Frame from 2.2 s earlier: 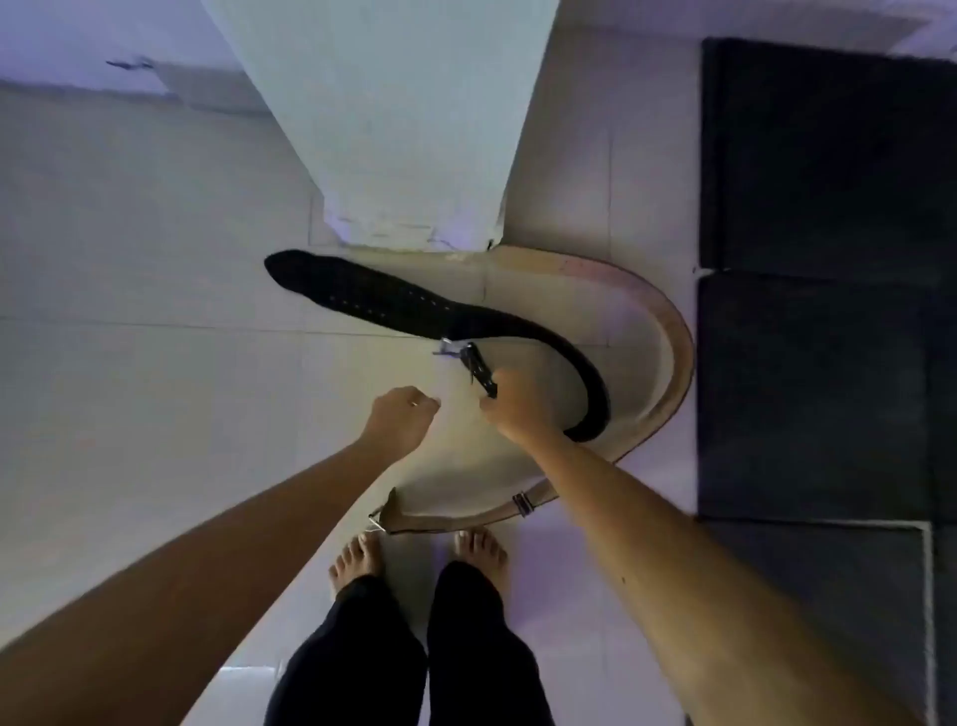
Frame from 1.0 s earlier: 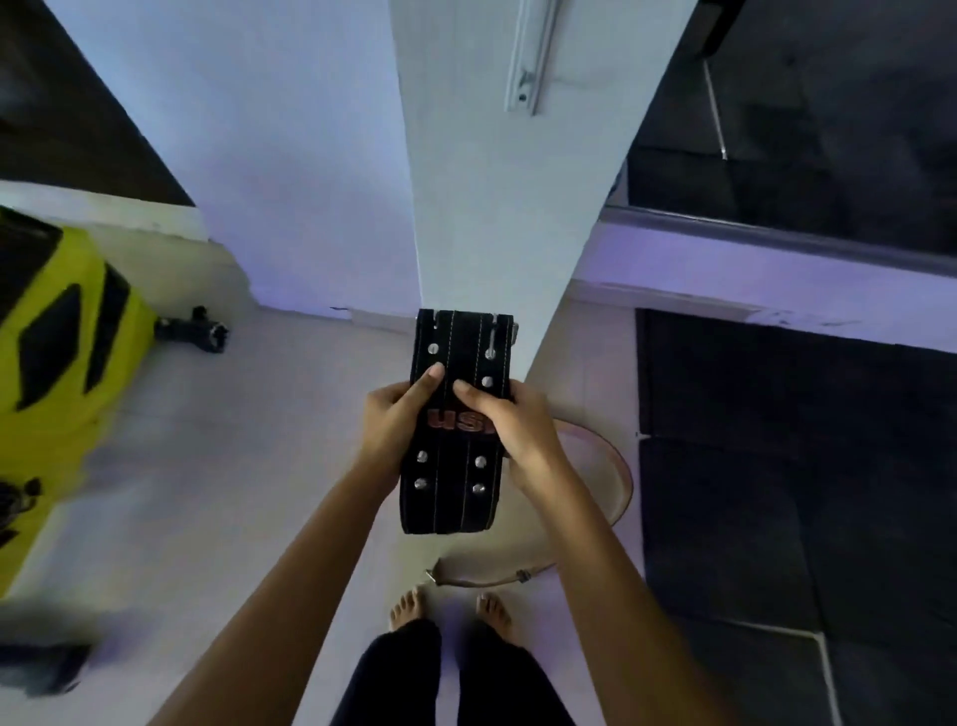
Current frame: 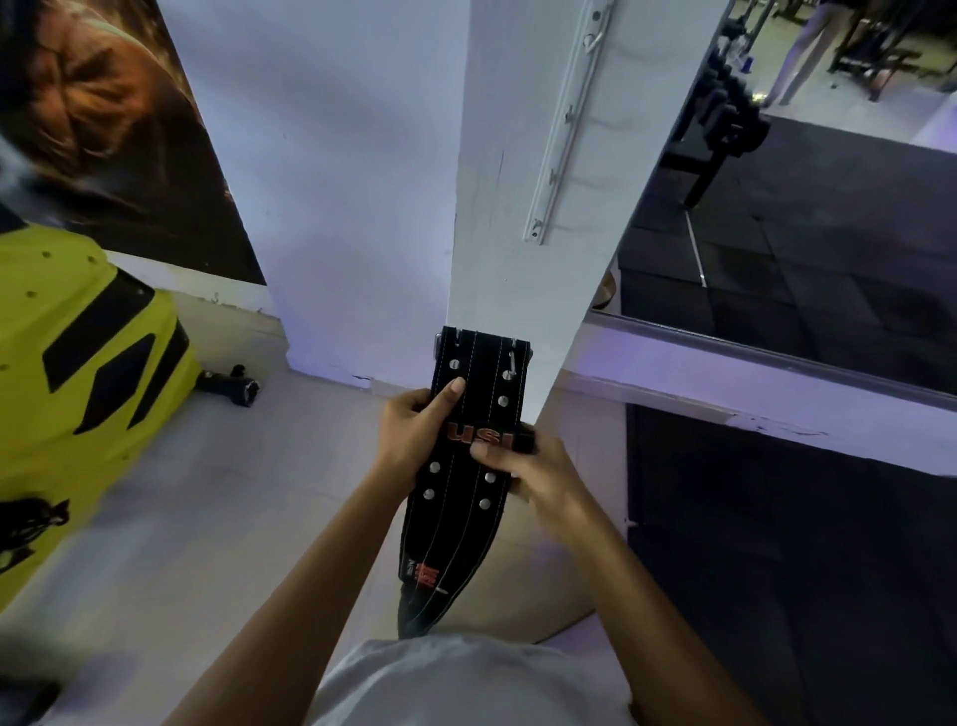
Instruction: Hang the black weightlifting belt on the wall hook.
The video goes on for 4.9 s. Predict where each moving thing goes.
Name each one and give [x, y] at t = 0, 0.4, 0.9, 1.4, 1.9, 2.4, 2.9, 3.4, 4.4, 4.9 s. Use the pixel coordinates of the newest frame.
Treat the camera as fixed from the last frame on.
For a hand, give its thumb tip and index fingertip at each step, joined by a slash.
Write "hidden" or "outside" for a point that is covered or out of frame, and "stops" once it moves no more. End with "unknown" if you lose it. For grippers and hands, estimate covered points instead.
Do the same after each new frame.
black USI weightlifting belt: [458, 501] [462, 493] [472, 467] [513, 422] [507, 434] [527, 390] [562, 324] [589, 131] outside outside
left hand: [462, 379]/[459, 415] [469, 390]/[460, 425] [486, 353]/[495, 378] [529, 453]/[525, 431] [514, 308]/[527, 318] [558, 215]/[575, 172] [580, 120]/[600, 133] outside outside outside
right hand: [472, 451]/[474, 430] [489, 388]/[490, 381] [484, 429]/[491, 405] [532, 368]/[541, 353] [534, 336]/[541, 314] [605, 253]/[601, 191] [677, 102]/[624, 140] outside outside outside

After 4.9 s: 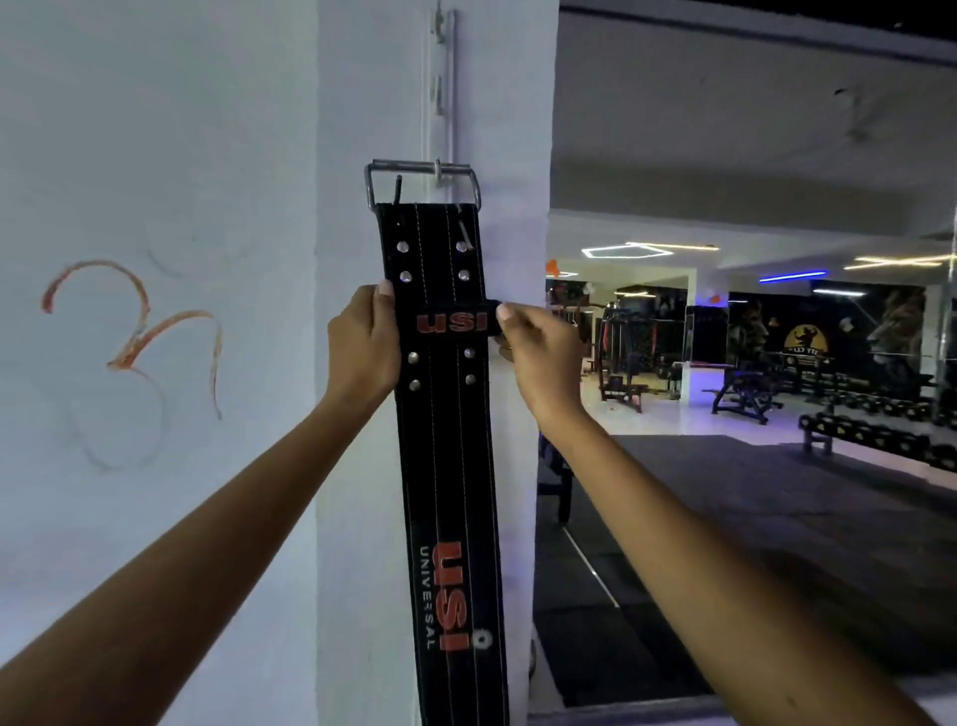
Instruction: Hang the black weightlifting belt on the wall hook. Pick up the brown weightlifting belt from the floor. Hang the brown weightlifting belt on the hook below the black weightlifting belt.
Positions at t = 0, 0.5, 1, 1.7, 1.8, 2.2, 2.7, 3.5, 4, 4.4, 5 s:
black USI weightlifting belt: [446, 479] [502, 632] [440, 658] stops
left hand: [382, 282]/[397, 313] [452, 704]/[445, 675] outside unknown
right hand: [500, 310]/[494, 317] [484, 716]/[476, 703] outside outside outside outside outside outside outside outside outside

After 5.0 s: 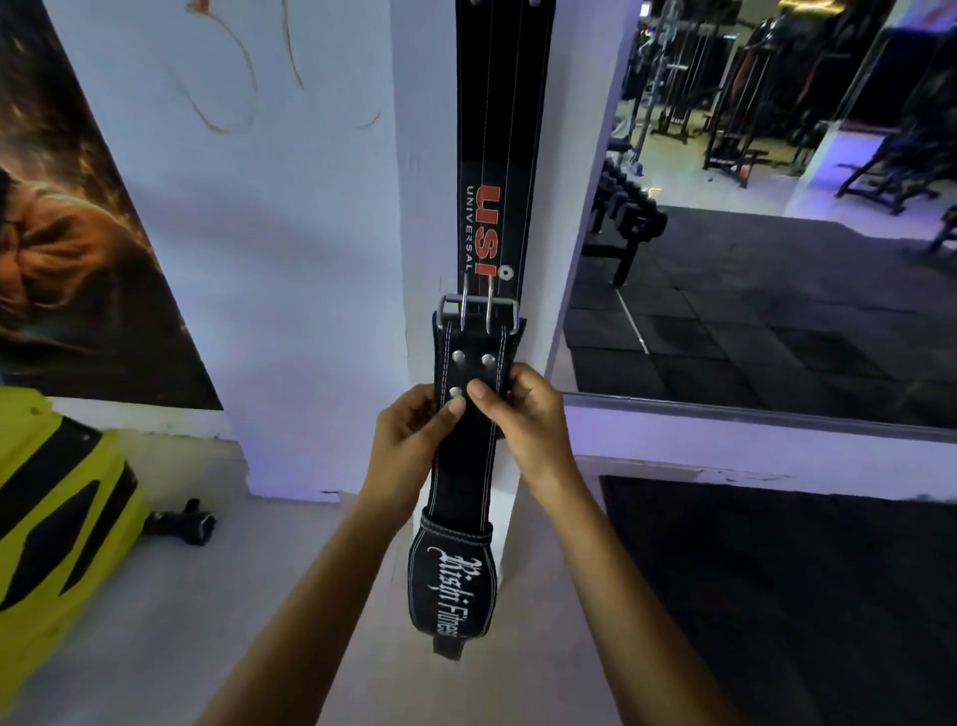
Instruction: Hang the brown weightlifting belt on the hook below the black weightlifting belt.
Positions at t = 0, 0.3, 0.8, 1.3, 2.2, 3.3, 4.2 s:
brown Rishi Fitness weightlifting belt: [456, 524] [448, 529] [462, 525] [489, 500] [497, 247] [556, 68] [534, 88]
left hand: [460, 404]/[469, 399] [459, 392]/[466, 398] [468, 378]/[460, 354] [513, 366]/[492, 315] outside outside outside
right hand: [468, 387]/[478, 384] [459, 504]/[472, 504] [483, 384]/[503, 347] [514, 368]/[550, 307] outside outside outside

